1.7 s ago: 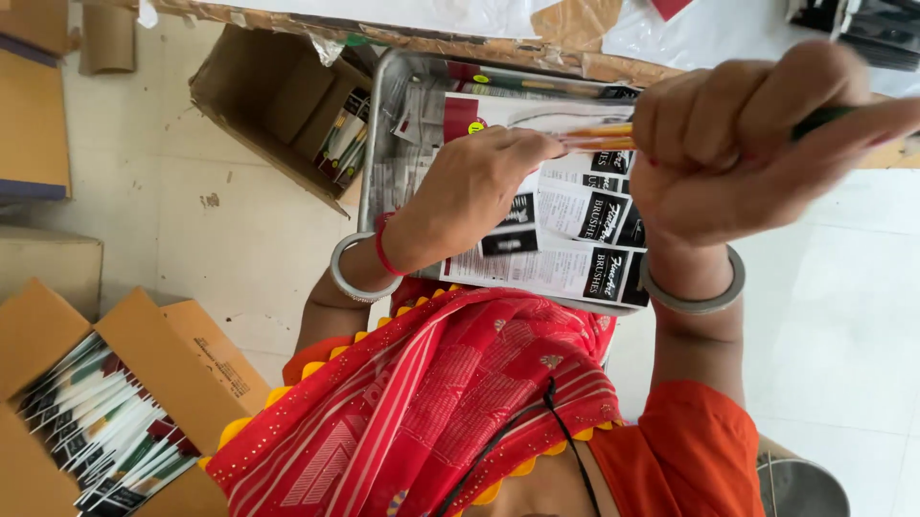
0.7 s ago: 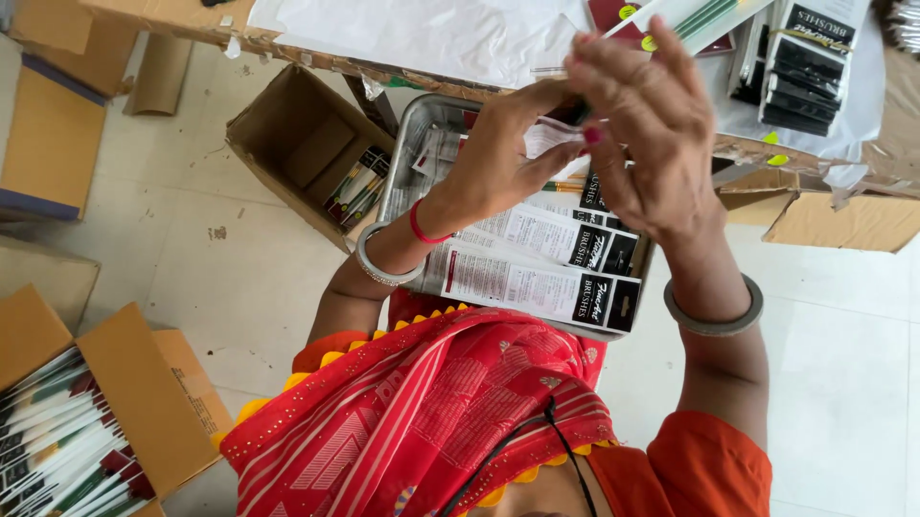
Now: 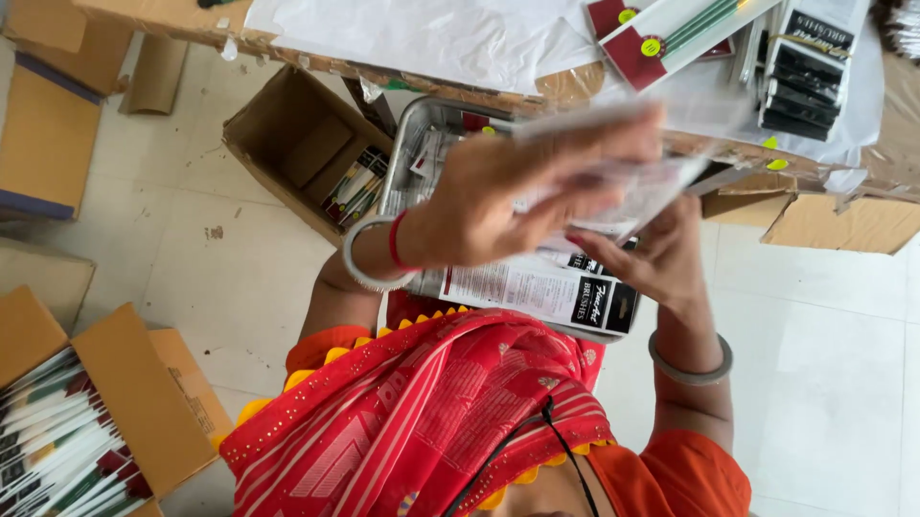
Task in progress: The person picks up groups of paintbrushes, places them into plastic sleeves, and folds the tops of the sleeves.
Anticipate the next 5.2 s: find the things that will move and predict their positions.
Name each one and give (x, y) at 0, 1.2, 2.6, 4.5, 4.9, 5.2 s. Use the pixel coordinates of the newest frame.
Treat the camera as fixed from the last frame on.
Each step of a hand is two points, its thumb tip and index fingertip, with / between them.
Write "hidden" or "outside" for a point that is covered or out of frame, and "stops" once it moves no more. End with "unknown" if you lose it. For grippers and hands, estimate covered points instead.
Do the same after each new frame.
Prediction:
printed plastic brush sleeve: (618, 187) (569, 259) (807, 43) outside stops
bunch of green paintbrushes: hidden hidden (812, 10) outside stops
left hand: (600, 219)/(628, 151) (567, 221)/(600, 168) (556, 43)/(570, 34) outside outside outside
right hand: (585, 240)/(591, 199) (803, 222)/(789, 211) (759, 77)/(755, 49) (728, 269)/(718, 236) (666, 223)/(670, 207) (618, 202)/(611, 194)

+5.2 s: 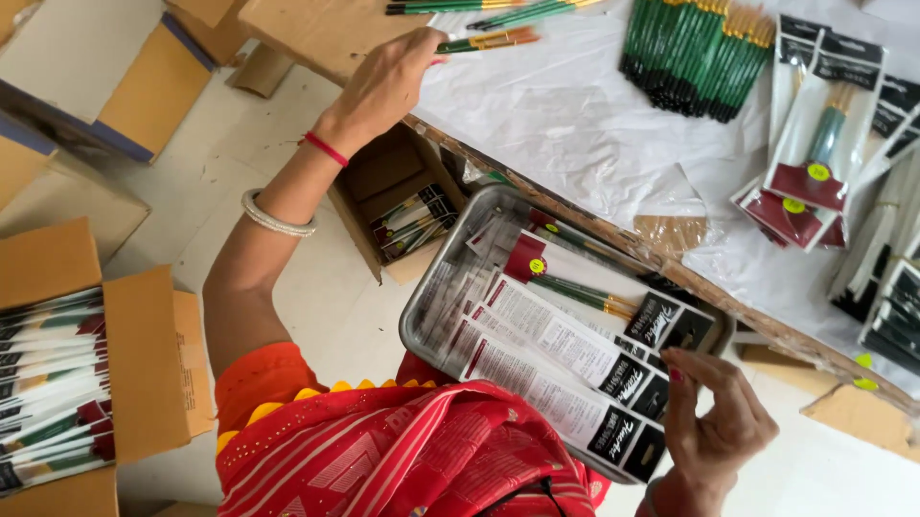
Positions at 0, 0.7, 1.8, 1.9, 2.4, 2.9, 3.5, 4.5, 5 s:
printed plastic brush sleeve: hidden hidden hidden hidden outside outside outside (620, 335) (603, 354)
bunch of green paintbrushes: (467, 43) (876, 270) outside outside (851, 361) (879, 383) (862, 345) (736, 338) (729, 321)
right hand: (684, 362)/(680, 354) (831, 249)/(826, 243) outside outside (839, 364)/(869, 326) (868, 352)/(890, 334) (836, 338)/(873, 306) (683, 325)/(670, 312) (689, 307)/(675, 311)

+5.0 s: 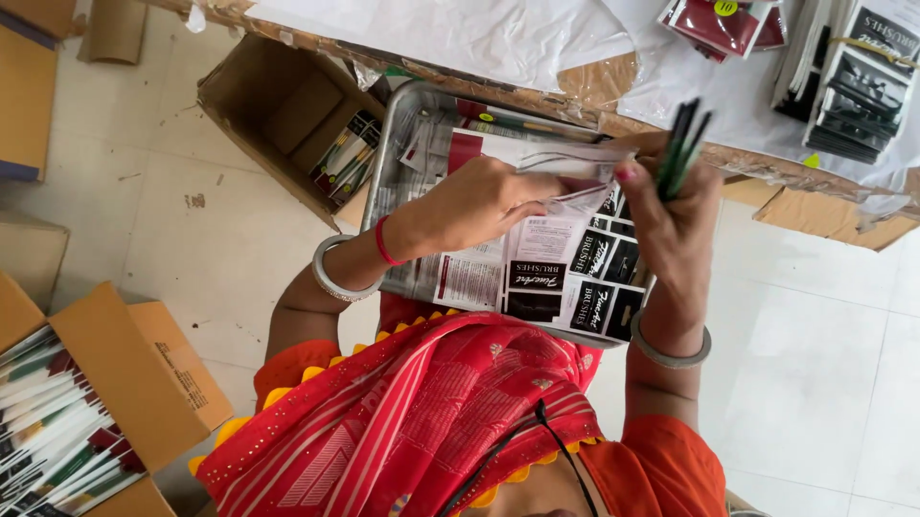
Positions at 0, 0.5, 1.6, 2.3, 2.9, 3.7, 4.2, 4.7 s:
printed plastic brush sleeve: (551, 244) (561, 235) (560, 225) (535, 249) (511, 245) (525, 262) (539, 260) (561, 274)
printed plastic brush sleeve: hidden hidden hidden (592, 198) (539, 175) (570, 203) (588, 198) (600, 200)
bunch of green paintbrushes: (673, 165) (703, 95) hidden hidden hidden hidden hidden hidden
left hand: (548, 217)/(566, 193) (576, 205)/(577, 180) (533, 203)/(548, 138) (554, 209)/(567, 204) (497, 189)/(522, 164) (537, 207)/(556, 197) (562, 225)/(584, 205) (586, 218)/(602, 206)
right hand: (630, 164)/(618, 174) (712, 58)/(676, 74) (537, 246)/(539, 228) (524, 258)/(532, 228) (538, 296)/(559, 265) (569, 306)/(589, 284) (537, 279)/(554, 258) (609, 255)/(647, 241)

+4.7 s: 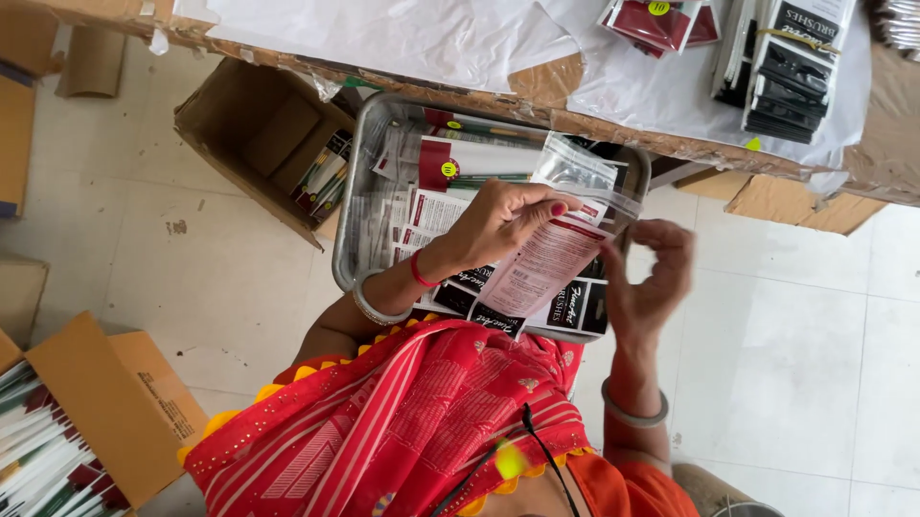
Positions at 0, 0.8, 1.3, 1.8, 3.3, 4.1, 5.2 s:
printed plastic brush sleeve: (543, 266) (545, 270) (540, 276) (539, 272) (827, 122) outside outside
printed plastic brush sleeve: (575, 194) hidden hidden hidden (458, 202) (507, 211) (439, 84)
bunch of green paintbrushes: hidden hidden hidden hidden (852, 74) outside outside
left hand: (562, 211)/(578, 200) (555, 221)/(574, 203) (560, 232)/(591, 200) (541, 217)/(564, 194) (484, 192)/(482, 159) (515, 184)/(515, 146) (434, 51)/(441, 37)
right hand: (588, 245)/(622, 229) (760, 230)/(759, 221) (602, 203)/(610, 204) (628, 243)/(628, 227) (808, 65)/(820, 39) (542, 121)/(531, 131) outside

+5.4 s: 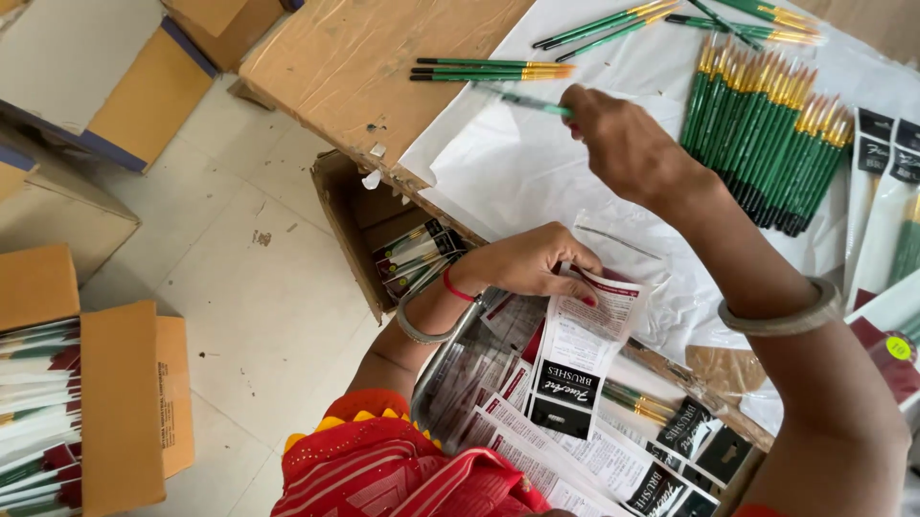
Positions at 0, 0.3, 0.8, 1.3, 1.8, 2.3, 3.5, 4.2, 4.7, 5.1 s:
printed plastic brush sleeve: (582, 345) (580, 334) (624, 395) (680, 413) (645, 492) (622, 482) (594, 482) (594, 485) (904, 360) (872, 334)
printed plastic brush sleeve: hidden hidden hidden hidden (663, 443) (679, 425) (616, 410) (602, 409) (604, 403) (628, 425)
bunch of green paintbrushes: (561, 109) (745, 196) (782, 340) (718, 392) hidden hidden hidden hidden (908, 353) (873, 331)
left hand: (591, 305)/(599, 290) (583, 284)/(589, 268) (645, 385)/(661, 364) (698, 424)/(695, 402) (659, 463)/(691, 397) (661, 432)/(684, 423) (615, 440)/(636, 431) (596, 447)/(594, 433) (611, 407)/(632, 376) (634, 434)/(658, 399)
right hand: (589, 125)/(583, 122) (698, 225)/(689, 221) (734, 362)/(739, 335) (761, 469)/(836, 435) (611, 464)/(614, 446) (727, 481)/(757, 495) (682, 472)/(689, 478) (639, 477)/(675, 456) (916, 414)/(917, 390) (698, 387)/(669, 387)

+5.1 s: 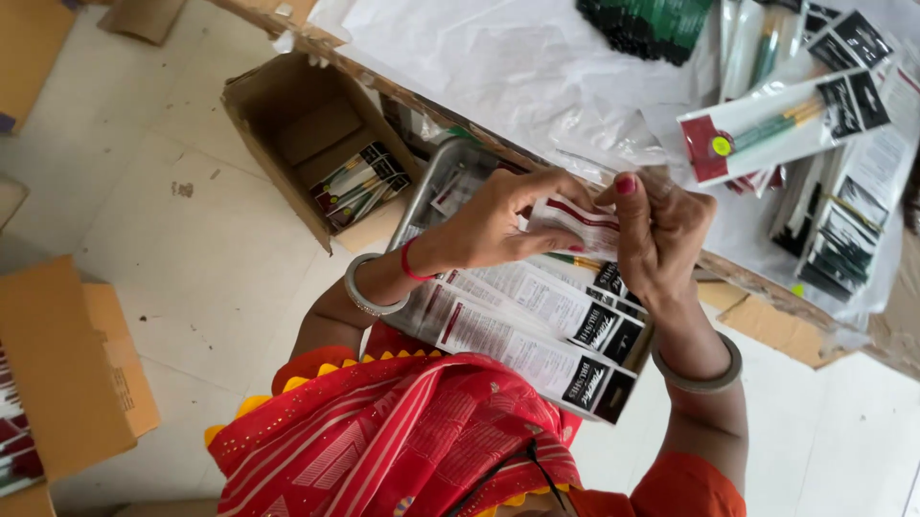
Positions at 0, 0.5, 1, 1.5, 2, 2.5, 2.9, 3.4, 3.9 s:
printed plastic brush sleeve: (572, 230) (516, 146) (508, 143) (548, 145) (637, 208) (681, 248) (595, 294) (573, 305) (577, 289)
bunch of green paintbrushes: hidden outside outside (746, 85) (787, 136) (692, 225) (652, 257) hidden hidden
left hand: (578, 235)/(596, 194) (512, 119)/(512, 107) (508, 114)/(517, 96) (533, 154)/(540, 132) (627, 217)/(626, 189) (650, 261)/(651, 238) (628, 261)/(648, 209) (635, 275)/(655, 257) (601, 262)/(628, 239)
right hand: (628, 171)/(605, 193) outside outside (720, 107)/(714, 104) (752, 127)/(790, 99) (662, 281)/(717, 210) (570, 305)/(582, 291) (648, 266)/(664, 249) (775, 302)/(777, 292)

